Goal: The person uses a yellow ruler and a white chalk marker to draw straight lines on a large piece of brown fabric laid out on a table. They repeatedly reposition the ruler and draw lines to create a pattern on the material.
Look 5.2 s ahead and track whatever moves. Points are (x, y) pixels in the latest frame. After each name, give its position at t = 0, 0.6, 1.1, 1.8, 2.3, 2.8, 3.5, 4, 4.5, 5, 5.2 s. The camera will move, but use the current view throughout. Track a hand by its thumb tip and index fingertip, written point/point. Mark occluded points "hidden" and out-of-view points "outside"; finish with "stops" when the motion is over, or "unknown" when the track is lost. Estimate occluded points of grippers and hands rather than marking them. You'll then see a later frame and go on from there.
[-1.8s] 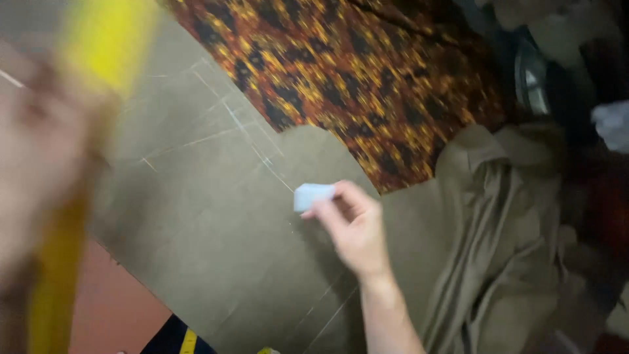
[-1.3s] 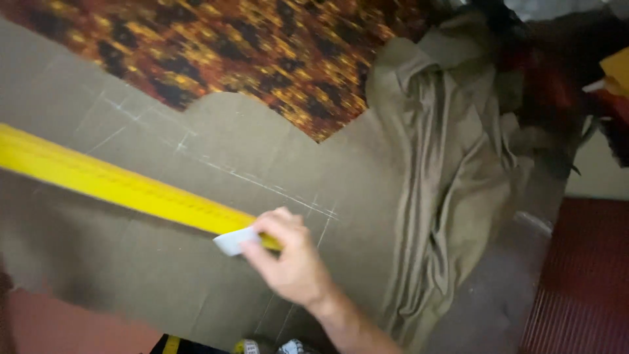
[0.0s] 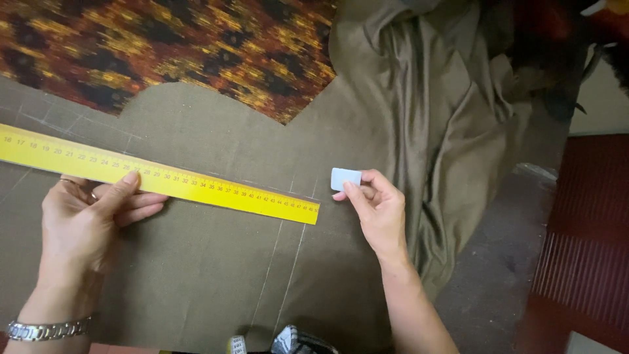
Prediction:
yellow ruler: (128, 171) (141, 170) (144, 170) (139, 166) (94, 173) (92, 167) (75, 155) (66, 159) (69, 155) (60, 158) (57, 167)
white tailor's chalk: (345, 179) (338, 193) (330, 197) (299, 191) (320, 189) (299, 191) (256, 182) (274, 182) (248, 181) (236, 178) (257, 174)
left hand: (138, 174)/(143, 180) (151, 174)/(155, 181) (154, 171)/(155, 183) (150, 169)/(122, 169) (100, 174)/(105, 184) (96, 166)/(93, 169) (94, 159)/(82, 158) (88, 164)/(80, 161) (88, 161)/(80, 163) (85, 163)/(70, 165) (76, 168)/(67, 173)
right hand: (346, 184)/(348, 183) (341, 197)/(342, 194) (334, 199)/(329, 194) (306, 192)/(300, 192) (323, 190)/(319, 186) (302, 192)/(297, 190) (261, 181)/(255, 185) (276, 183)/(273, 185) (250, 185)/(247, 180) (237, 180)/(234, 182) (260, 179)/(256, 180)

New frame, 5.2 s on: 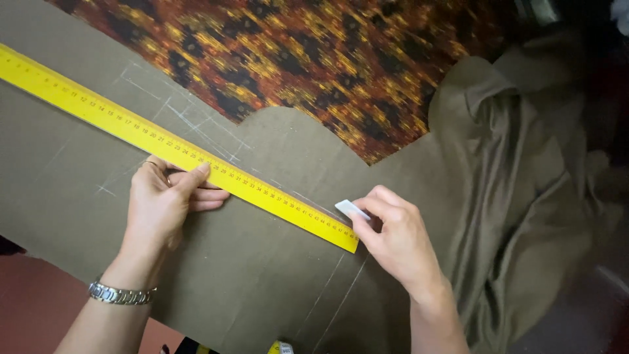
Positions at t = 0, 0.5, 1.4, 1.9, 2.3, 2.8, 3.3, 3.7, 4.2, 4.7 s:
yellow ruler: (192, 159) (188, 152) (185, 153) (185, 150) (185, 147) (184, 148) (181, 146) outside (151, 337) (163, 283)
white tailor's chalk: (351, 209) (317, 200) (297, 191) (299, 182) (279, 181) (246, 161) (263, 171) (326, 183) (268, 223) (307, 143)
left hand: (207, 164)/(194, 165) (206, 159)/(194, 159) (203, 161)/(191, 162) (203, 157)/(191, 157) (204, 156)/(192, 156) (202, 157)/(191, 156) (199, 157)/(190, 154) outside (173, 319)/(179, 299) (175, 277)/(172, 240)
right hand: (352, 214)/(349, 215) (319, 203)/(315, 200) (296, 193)/(298, 198) (300, 187)/(297, 187) (275, 186)/(274, 188) (244, 163)/(244, 167) (259, 174)/(267, 177) (328, 186)/(331, 185) (265, 228)/(264, 223) (307, 146)/(310, 146)

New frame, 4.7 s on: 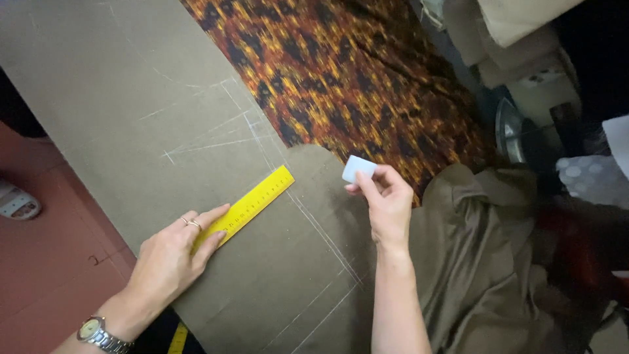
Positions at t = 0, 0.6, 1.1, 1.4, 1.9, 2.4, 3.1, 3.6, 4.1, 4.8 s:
yellow ruler: (208, 237) (219, 235) (219, 232) (219, 233) (162, 247) (198, 317) (257, 280) (255, 275) (253, 273) (259, 279)
white tailor's chalk: (359, 170) (327, 171) (310, 172) (319, 185) (379, 286) (366, 317) (405, 249) (365, 203) (347, 203) (371, 230)
left hand: (221, 235)/(227, 207) (228, 234)/(235, 205) (231, 233)/(234, 209) (231, 232)/(234, 208) (173, 248)/(177, 214) (215, 315)/(221, 278) (272, 275)/(273, 246) (266, 271)/(267, 242) (265, 269)/(265, 241) (269, 275)/(270, 249)
right hand: (359, 172)/(360, 173) (328, 171)/(330, 172) (305, 173)/(308, 172) (314, 182)/(325, 193) (379, 287)/(379, 288) (370, 317)/(367, 319) (407, 248)/(405, 252) (367, 204)/(368, 207) (347, 205)/(349, 206) (368, 227)/(379, 236)

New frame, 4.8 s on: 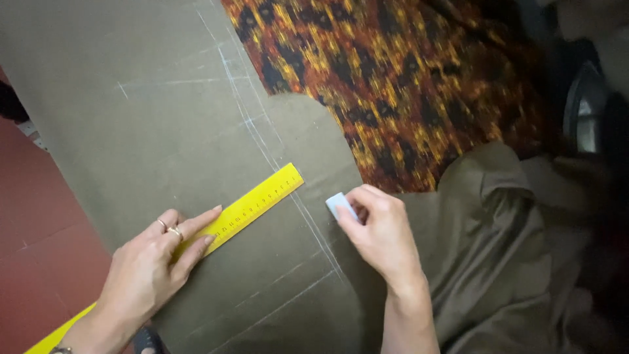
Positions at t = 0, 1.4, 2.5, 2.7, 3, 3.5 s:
yellow ruler: (193, 244) (234, 298) (244, 307) (254, 318) (251, 320) (255, 315)
white tailor's chalk: (341, 207) (358, 237) (370, 265) (378, 262) (371, 261) (362, 254)
left hand: (206, 242)/(216, 211) (242, 299)/(252, 265) (249, 308)/(261, 273) (259, 320)/(272, 285) stops
right hand: (337, 203)/(350, 217) (360, 237)/(362, 247) (368, 262)/(376, 274) (380, 261)/(380, 267) (372, 262)/(373, 263) (362, 254)/(362, 257)

